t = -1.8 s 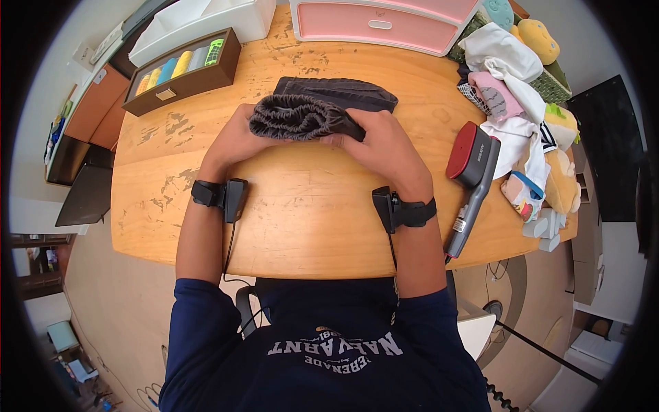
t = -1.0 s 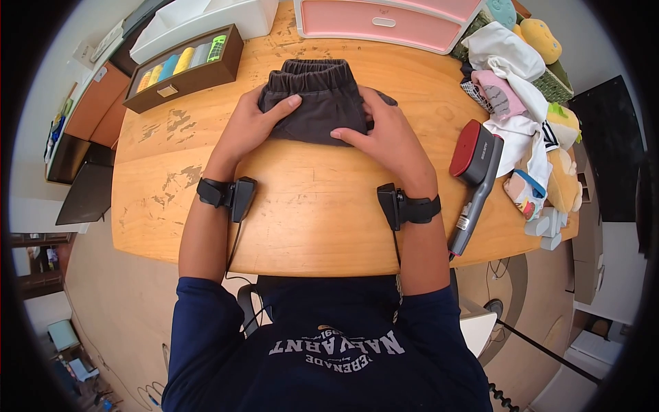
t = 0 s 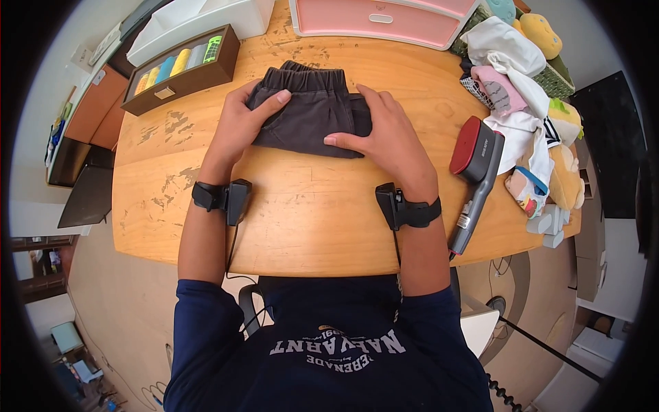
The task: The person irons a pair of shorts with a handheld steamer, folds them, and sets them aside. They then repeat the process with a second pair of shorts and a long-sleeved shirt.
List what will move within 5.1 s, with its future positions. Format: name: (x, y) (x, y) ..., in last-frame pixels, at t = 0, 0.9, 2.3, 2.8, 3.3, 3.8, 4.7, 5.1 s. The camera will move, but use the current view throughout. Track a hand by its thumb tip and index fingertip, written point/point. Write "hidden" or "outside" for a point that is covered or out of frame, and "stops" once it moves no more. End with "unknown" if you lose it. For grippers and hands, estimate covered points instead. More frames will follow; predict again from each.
dark gray shorts: (311, 113) (306, 120) (321, 85) (328, 104) (331, 92) (324, 113) (302, 92) (297, 104)
left hand: (287, 94)/(287, 92) (292, 104)/(279, 84) (303, 99)/(292, 74) (302, 115)/(301, 84) (307, 102)/(299, 74) (315, 132)/(310, 91) (285, 93)/(286, 74) (247, 74)/(278, 68)
right hand: (328, 142)/(364, 89) (327, 139)/(321, 98) (337, 90)/(353, 61) (349, 93)/(349, 73) (339, 97)/(358, 61) (335, 117)/(334, 81) (319, 111)/(326, 93) (322, 111)/(327, 92)

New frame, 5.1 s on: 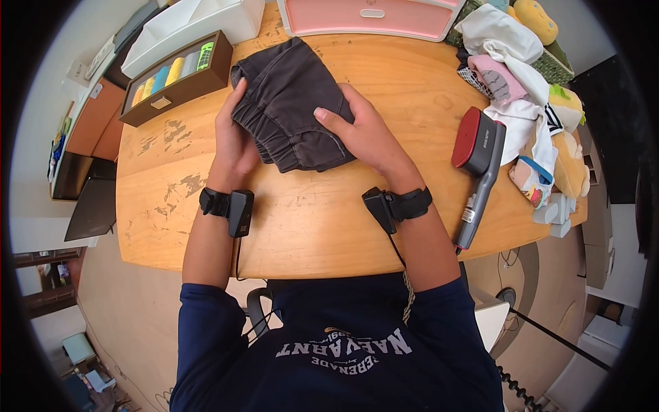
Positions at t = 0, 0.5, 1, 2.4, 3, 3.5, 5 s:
dark gray shorts: (291, 105) (297, 100) (310, 101) (309, 97) (294, 92) (303, 119) (304, 106)
left hand: (239, 80)/(270, 70) (262, 82)/(284, 76) (263, 85)/(274, 87) (300, 105)/(293, 106) (334, 140)/(325, 125) (260, 100)/(231, 90) (265, 96)/(264, 88)
right hand: (317, 111)/(321, 91) (293, 155)/(327, 65) (362, 88)/(356, 73) (347, 88)/(347, 71) (339, 86)/(348, 67) (349, 101)/(367, 72) (350, 87)/(361, 67)

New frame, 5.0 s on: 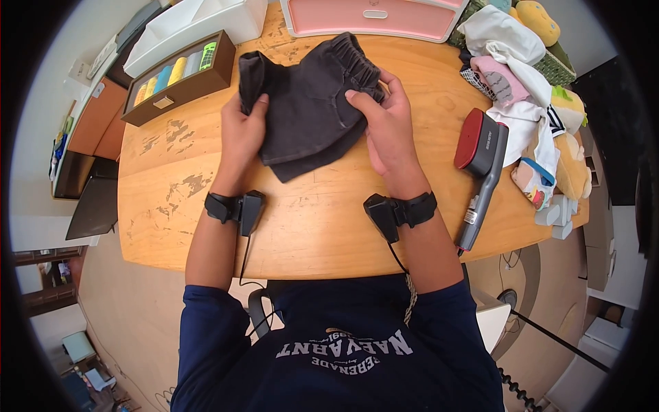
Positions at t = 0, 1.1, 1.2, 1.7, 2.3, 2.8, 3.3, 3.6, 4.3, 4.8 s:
dark gray shorts: (307, 106) (302, 116) (301, 118) (312, 136) (314, 143) (309, 150) (327, 153) (323, 155) (312, 147) (312, 123)
left hand: (268, 97)/(267, 88) (263, 119)/(259, 93) (258, 115)/(255, 92) (257, 134)/(252, 137) (263, 141)/(253, 148) (239, 99)/(241, 81) (320, 161)/(315, 130) (320, 167)/(318, 132) (301, 166)/(283, 127) (299, 139)/(281, 112)
right hand: (353, 87)/(365, 68) (354, 115)/(354, 81) (358, 116)/(356, 82) (375, 128)/(365, 116) (382, 135)/(372, 136) (401, 147)/(372, 145) (382, 162)/(370, 150) (356, 160)/(349, 128) (354, 157)/(339, 123) (358, 125)/(352, 94)

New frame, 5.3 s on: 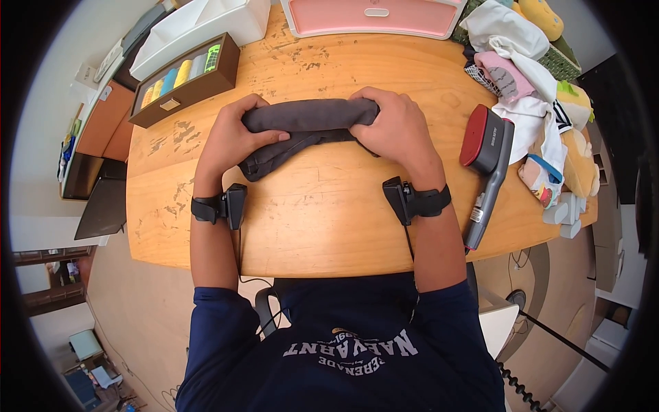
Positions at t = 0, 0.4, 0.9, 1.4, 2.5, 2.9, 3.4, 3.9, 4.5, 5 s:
dark gray shorts: (309, 122) (297, 93) (264, 89) (265, 90) (320, 145) (314, 142) (308, 127) (310, 117) (306, 121) (323, 101)
left hand: (285, 138)/(267, 120) (253, 89)/(243, 82) (276, 97)/(291, 77) (281, 95)/(271, 77) (290, 133)/(323, 120) (292, 145)/(308, 132) (300, 116)/(285, 103) (307, 119)/(302, 89) (305, 113)/(297, 90) (306, 113)/(316, 101)
right hand: (360, 125)/(356, 107) (340, 113)/(341, 105) (309, 121)/(305, 111) (308, 123)/(306, 121) (332, 98)/(307, 118) (323, 114)/(308, 111) (320, 112)/(320, 86) (330, 97)/(327, 78) (301, 121)/(316, 97) (318, 97)/(334, 85)

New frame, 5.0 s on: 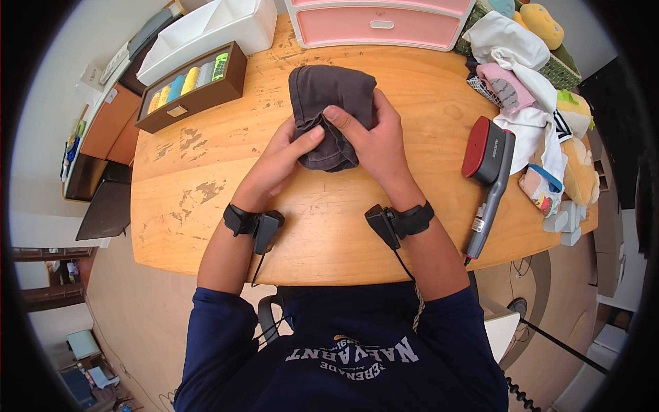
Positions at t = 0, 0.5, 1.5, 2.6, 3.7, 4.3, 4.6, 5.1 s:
dark gray shorts: (331, 113) (332, 116) (218, 131) (152, 163) (150, 156) (144, 148) (141, 150) (145, 156)
left hand: (314, 125)/(323, 113) (321, 129)/(328, 115) (210, 130)/(223, 135) (144, 163)/(157, 173) (126, 169)/(147, 172) (140, 169)/(152, 179) (159, 159)/(139, 158) (180, 179)/(173, 175)
right hand: (326, 110)/(342, 98) (328, 110)/(341, 97) (322, 116)/(328, 114) (547, 248)/(598, 70) (525, 91)/(531, 67) (527, 83)/(530, 81) (526, 88)/(528, 85) (526, 89)/(527, 87)

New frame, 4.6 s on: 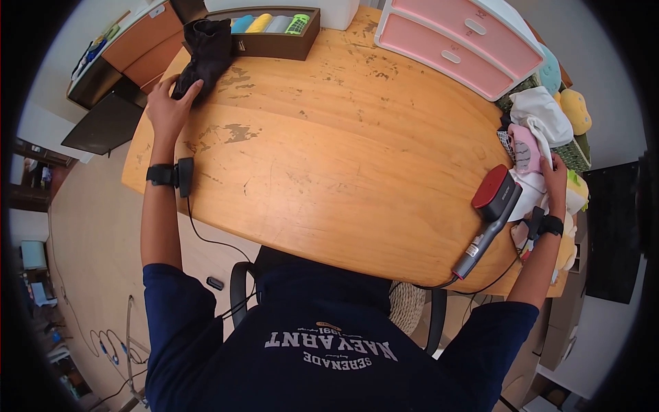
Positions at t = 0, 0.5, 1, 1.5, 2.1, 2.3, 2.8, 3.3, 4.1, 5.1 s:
dark gray shorts: (206, 59) (222, 62) (224, 71) (193, 90) (202, 86) (207, 87) (200, 99) stops
white shirt with navy stripes: (542, 117) (541, 118) (541, 118) (540, 119) (543, 119) (547, 120) (590, 92) (374, 146) (370, 160) (386, 163)
left hand: (198, 82)/(175, 74) (215, 110)/(209, 103) (200, 89)/(184, 86) (173, 93)/(156, 79) (229, 89)/(218, 68) (221, 83)/(213, 66) (218, 77)/(209, 65) (343, 144)/(343, 102) (323, 160)/(323, 126) (215, 89)/(235, 79)
right hand: (543, 157)/(544, 156) (542, 158)/(543, 157) (541, 159)/(542, 157) (540, 159)/(542, 156) (544, 159)/(544, 157) (556, 149)/(556, 147) (623, 120)/(622, 112) (424, 136)/(418, 128) (427, 160)/(431, 125) (525, 148)/(516, 121)

